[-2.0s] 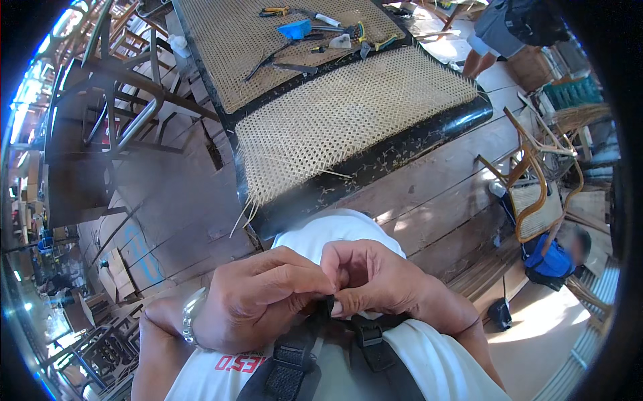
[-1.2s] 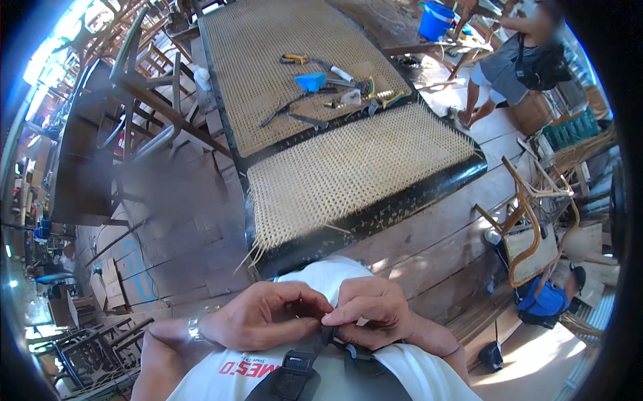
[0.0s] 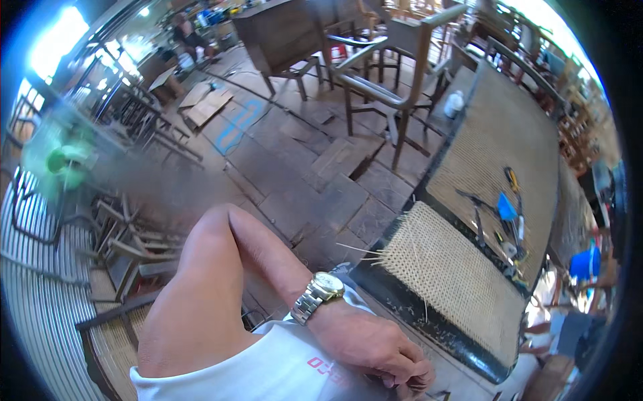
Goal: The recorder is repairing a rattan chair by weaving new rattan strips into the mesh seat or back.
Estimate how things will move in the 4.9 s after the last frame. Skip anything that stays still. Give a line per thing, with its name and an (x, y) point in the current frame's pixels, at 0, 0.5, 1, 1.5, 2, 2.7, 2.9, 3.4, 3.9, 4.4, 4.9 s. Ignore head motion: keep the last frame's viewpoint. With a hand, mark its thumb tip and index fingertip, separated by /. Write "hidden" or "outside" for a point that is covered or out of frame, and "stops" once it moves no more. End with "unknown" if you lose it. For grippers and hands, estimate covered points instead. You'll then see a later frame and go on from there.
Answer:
left hand: (390, 382)/(404, 376) (394, 370)/(406, 365) (386, 371)/(395, 370) (383, 392)/(388, 383) (375, 363)/(387, 353) (379, 355)/(387, 346) (377, 352)/(391, 340) (364, 357)/(384, 368) (358, 362)/(367, 365) (370, 378)/(372, 387) (389, 363)/(392, 368)
right hand: (389, 372)/(393, 357) (377, 364)/(378, 353) (374, 371)/(377, 363) (388, 377)/(383, 372) (394, 356)/(376, 353) (384, 365)/(374, 369) (395, 360)/(383, 364) (395, 357)/(383, 363) (395, 389)/(385, 379) outside/(375, 392) outside/(384, 368)

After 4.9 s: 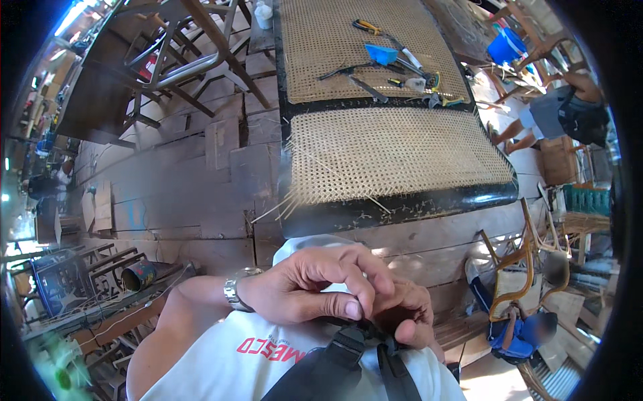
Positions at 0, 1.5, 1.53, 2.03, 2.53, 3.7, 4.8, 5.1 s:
flat metal knife: (369, 89) (369, 89) (369, 89) (369, 89) (369, 89) (369, 89) (369, 89) (351, 84)
thin rattan strand: (379, 205) (379, 205) (379, 205) (379, 205) (379, 205) hidden (374, 185) (375, 201)
left hand: (357, 316)/(367, 316) (338, 294)/(349, 293) (337, 296)/(349, 294) outside outside (342, 177)/(339, 171) (364, 84)/(361, 82) (360, 68)/(360, 74)
right hand: (411, 337)/(366, 314) (371, 301)/(345, 287) (386, 287)/(359, 277) (411, 250)/(403, 256) (419, 250)/(412, 257) (379, 193)/(387, 183) (389, 166)/(386, 167) (374, 188)/(377, 192)

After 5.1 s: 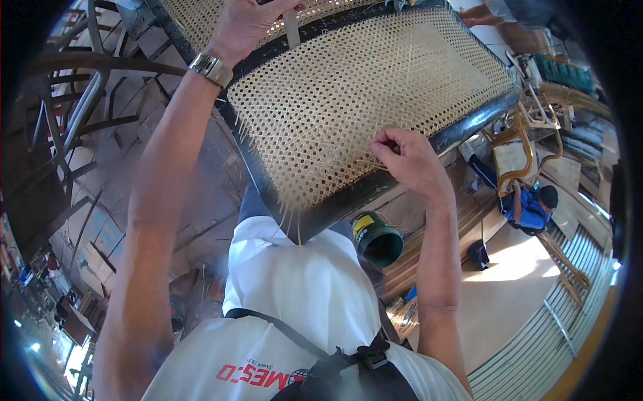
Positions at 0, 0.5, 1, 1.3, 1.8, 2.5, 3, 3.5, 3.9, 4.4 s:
flat metal knife: (290, 22) (297, 169) (311, 171) (309, 179) (306, 173) (301, 165) (303, 177) (311, 167) (303, 157) (293, 144)
thin rattan strand: (382, 166) (370, 160) (362, 158) (354, 161) (341, 157) (347, 155) (352, 154) (342, 154) hidden hidden
left hand: outside/(295, 2) (316, 155)/(315, 167) (331, 163)/(318, 172) (338, 165)/(327, 176) (315, 145)/(292, 140) (315, 155)/(309, 165) (326, 162)/(322, 177) (334, 152)/(322, 167) (246, 126)/(228, 124) (301, 154)/(292, 145)
right hand: (375, 149)/(378, 150) (384, 148)/(383, 148) (382, 145)/(387, 144) (369, 149)/(371, 150) (362, 156)/(361, 153) (368, 148)/(373, 147) (375, 142)/(377, 142) (352, 151)/(355, 148) (353, 165)/(354, 153) (388, 176)/(395, 177)

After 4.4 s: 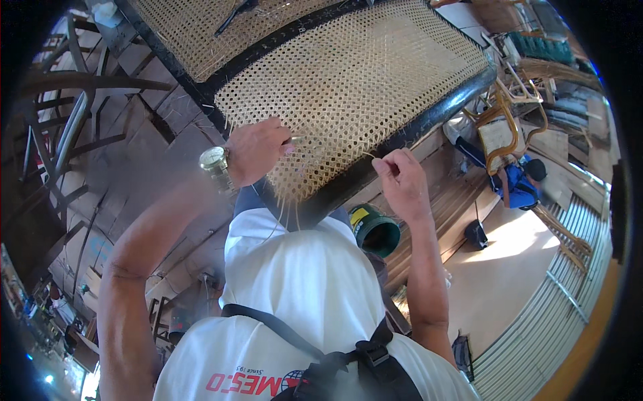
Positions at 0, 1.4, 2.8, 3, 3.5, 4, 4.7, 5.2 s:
flat metal knife: (284, 141) (213, 122) (294, 161) (298, 158) (287, 156) (276, 154) (279, 158) (289, 158)
left hand: (293, 150)/(283, 142) (226, 128)/(205, 132) (311, 147)/(300, 163) (319, 147)/(293, 158) (151, 80)/(135, 97) (285, 147)/(283, 158) (298, 154)/(291, 164) (314, 140)/(292, 160)
right hand: (379, 163)/(385, 163) (284, 134)/(279, 138) (332, 141)/(337, 137) (333, 140)/(335, 136) (323, 132)/(322, 130) (335, 130)/(340, 133) (335, 126)/(340, 121) (320, 144)/(326, 136)

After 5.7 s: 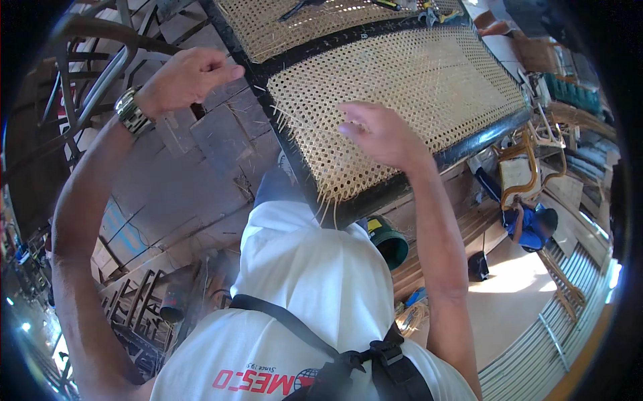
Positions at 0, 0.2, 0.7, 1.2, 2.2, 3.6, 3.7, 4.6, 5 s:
flat metal knife: (319, 156) (315, 156) (303, 156) (311, 150) hidden (312, 149) (310, 150) (295, 158) (306, 156)
left hand: (239, 73)/(213, 90) (270, 88)/(252, 102) (329, 144)/(319, 156) (332, 150)/(318, 155) (267, 110)/(242, 113) (339, 139)/(314, 149) (309, 134)/(285, 132) (318, 148)/(306, 157) (319, 149)/(306, 154)
right hand: (346, 127)/(348, 123) (322, 137)/(325, 124) (362, 136)/(369, 132) (377, 133)/(378, 132) (339, 132)/(342, 129) (350, 143)/(354, 139) (351, 148)/(354, 140) (351, 133)/(361, 132) (353, 130)/(359, 130)

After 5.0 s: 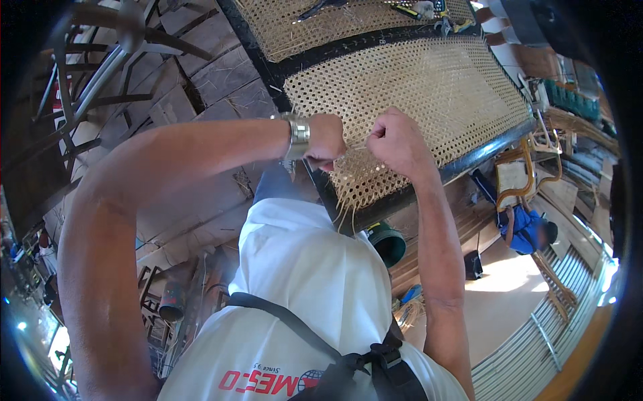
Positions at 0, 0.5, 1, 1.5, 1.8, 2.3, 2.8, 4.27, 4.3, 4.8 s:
flat metal knife: (323, 160) (326, 153) (323, 144) (320, 134) (310, 113) (303, 148) (310, 150) (301, 156) (302, 156) (308, 157)
left hand: (337, 154)/(324, 158) (353, 144)/(326, 155) (262, 106)/(237, 109) (325, 139)/(315, 134) (319, 123)/(304, 119) (316, 144)/(313, 146) (329, 149)/(314, 156) (316, 146)/(305, 156) (316, 148)/(304, 157) (328, 148)/(311, 153)
right hand: (372, 138)/(378, 137) (357, 150)/(362, 146) (357, 158)/(360, 147) (360, 123)/(366, 120) (334, 132)/(337, 128) (353, 131)/(361, 133) (360, 133)/(371, 135) (349, 129)/(355, 131) (350, 130)/(357, 133) (350, 135)/(358, 135)

